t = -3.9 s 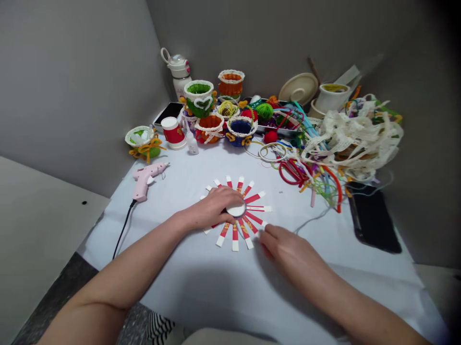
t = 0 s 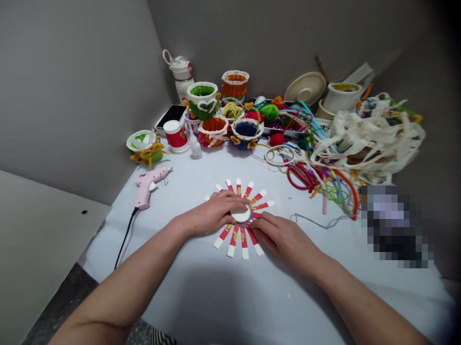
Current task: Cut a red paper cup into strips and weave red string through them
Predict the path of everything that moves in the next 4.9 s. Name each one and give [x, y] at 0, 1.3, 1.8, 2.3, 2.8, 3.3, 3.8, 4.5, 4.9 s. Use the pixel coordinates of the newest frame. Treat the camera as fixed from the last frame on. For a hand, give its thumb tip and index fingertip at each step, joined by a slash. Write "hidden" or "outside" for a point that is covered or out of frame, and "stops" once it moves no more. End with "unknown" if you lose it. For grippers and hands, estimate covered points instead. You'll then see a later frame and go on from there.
thin gray string: [313, 221] [330, 232] [328, 231] [326, 228] [331, 229] [330, 229] [344, 249] [355, 248] [355, 249]
left hand: [236, 216]/[252, 214] [236, 221]/[249, 219] [240, 229]/[250, 220] [244, 227]/[251, 220] [245, 228]/[252, 216] [239, 220]/[254, 221] [236, 219]/[250, 222] stops
right hand: [257, 229]/[249, 228] [265, 227]/[267, 233] [261, 216]/[261, 213] [253, 222]/[255, 226] [257, 222]/[255, 223] [263, 232]/[253, 234] [276, 267]/[275, 274] [284, 263]/[288, 275] [282, 267]/[286, 280]

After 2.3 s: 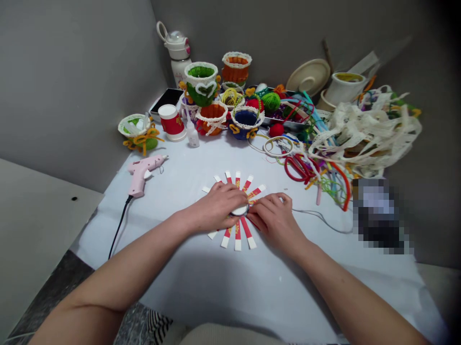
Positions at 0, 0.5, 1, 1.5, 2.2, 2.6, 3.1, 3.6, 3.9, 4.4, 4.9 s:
thin gray string: [320, 217] [323, 217] [323, 217] [335, 236] [345, 235] [344, 236] [352, 218] [344, 230] [338, 232] [339, 232] [346, 235]
left hand: [240, 216]/[247, 209] [241, 217]/[248, 206] [235, 209]/[250, 210] [232, 208]/[246, 211] [231, 209]/[246, 211] [230, 210]/[245, 213] [231, 211]/[244, 214] [230, 210]/[245, 214] [236, 225]/[249, 206] [236, 234]/[251, 192] [247, 223]/[245, 193]
right hand: [249, 211]/[250, 215] [252, 211]/[251, 212] [258, 221]/[248, 223] [270, 253]/[268, 260] [277, 250]/[280, 260] [275, 253]/[278, 264] [278, 229]/[286, 240] [265, 197]/[268, 201] [255, 211]/[252, 203] [252, 213]/[250, 205] [253, 210]/[253, 209]

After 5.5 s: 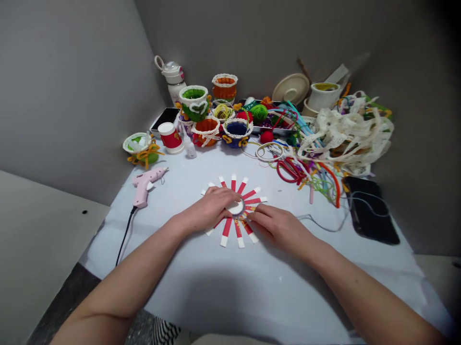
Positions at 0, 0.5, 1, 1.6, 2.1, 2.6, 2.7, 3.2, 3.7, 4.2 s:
thin gray string: [336, 230] [337, 217] [336, 212] [331, 220] [324, 227] [325, 228] [326, 228] [327, 226] [333, 212] [333, 211]
left hand: [234, 211]/[243, 205] [231, 209]/[242, 206] [230, 210]/[243, 205] [233, 218]/[244, 211] [237, 218]/[245, 215] [242, 220]/[246, 206] [243, 221]/[245, 206] [229, 213]/[243, 213] stops
right hand: [254, 221]/[248, 224] [260, 244]/[264, 254] [264, 222]/[267, 229] [256, 208]/[255, 207] [245, 214]/[248, 218] [248, 212]/[247, 216] [250, 214]/[246, 216] [254, 223]/[252, 228] [259, 248]/[265, 260] [262, 216]/[264, 224]

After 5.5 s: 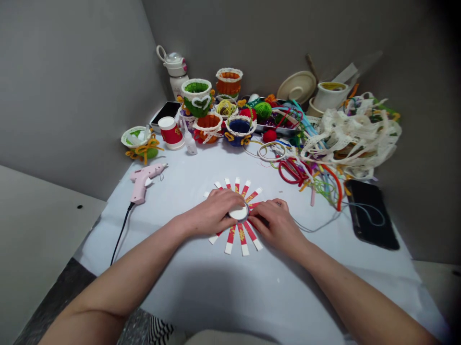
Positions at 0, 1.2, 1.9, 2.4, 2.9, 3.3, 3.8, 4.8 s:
thin gray string: [331, 220] [330, 215] [329, 215] [330, 216] [331, 215] [331, 215] [333, 214] [328, 210]
left hand: [240, 221]/[246, 213] [237, 227]/[243, 211] [236, 228]/[246, 217] [240, 230]/[246, 209] [237, 216]/[246, 211] [241, 221]/[244, 211] [244, 226]/[243, 211] [243, 226]/[245, 214]
right hand: [251, 217]/[251, 221] [256, 256]/[259, 268] [253, 212]/[258, 220] [249, 221]/[249, 219] [253, 217]/[246, 217] [256, 220]/[251, 222] [267, 243]/[267, 255] [257, 205]/[261, 208]

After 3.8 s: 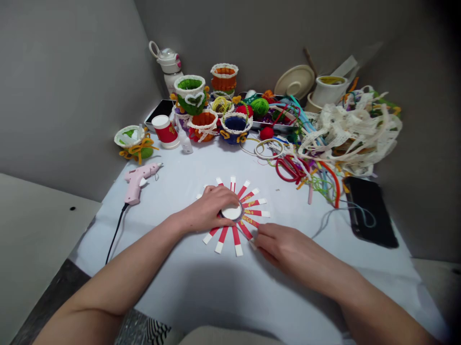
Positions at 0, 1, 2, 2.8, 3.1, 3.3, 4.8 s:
thin gray string: [329, 213] [325, 208] [321, 212] [322, 210] [328, 213] [329, 221] [327, 237]
left hand: [239, 225]/[238, 210] [238, 226]/[240, 213] [240, 227]/[241, 216] [234, 220]/[243, 213] [232, 218]/[241, 214] [232, 219]/[240, 214] [240, 227]/[245, 214]
right hand: [262, 242]/[263, 254] [254, 204]/[257, 207] [245, 211]/[246, 213] [249, 223]/[247, 226] [254, 237]/[258, 245] [251, 249]/[259, 258] [247, 216]/[249, 221]

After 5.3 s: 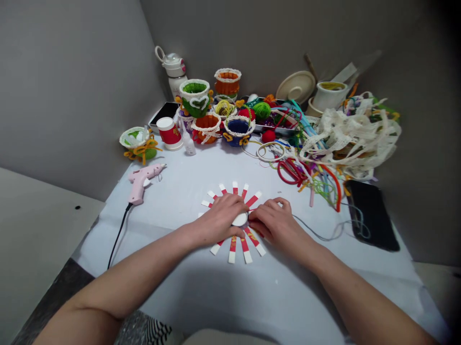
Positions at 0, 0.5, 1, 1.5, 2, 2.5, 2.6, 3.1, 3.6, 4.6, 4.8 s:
red and white paper cup cut into strips: [239, 218] [232, 219] [233, 219] [233, 220] [232, 218] [238, 214] [238, 212] [243, 201] [242, 203] [235, 211] [236, 214]
thin gray string: [331, 239] [335, 226] [334, 229] [337, 228] [325, 217] [331, 215] [332, 215] [334, 215] [340, 223] stops
left hand: [249, 235]/[249, 217] [234, 231]/[246, 222] [234, 232]/[246, 221] [235, 232]/[247, 222] [234, 232]/[245, 213] [240, 225]/[247, 214] [238, 220]/[248, 212] [244, 215]/[253, 200] [248, 220]/[252, 203] [234, 221]/[247, 215] [233, 222]/[247, 218]
right hand: [251, 220]/[252, 224] [256, 244]/[261, 253] [262, 258]/[266, 268] [262, 212]/[265, 220] [248, 224]/[247, 218] [246, 219]/[247, 224] [246, 218]/[248, 223] [255, 218]/[254, 222] [268, 238]/[270, 250] [261, 230]/[262, 237] [261, 214]/[261, 221]

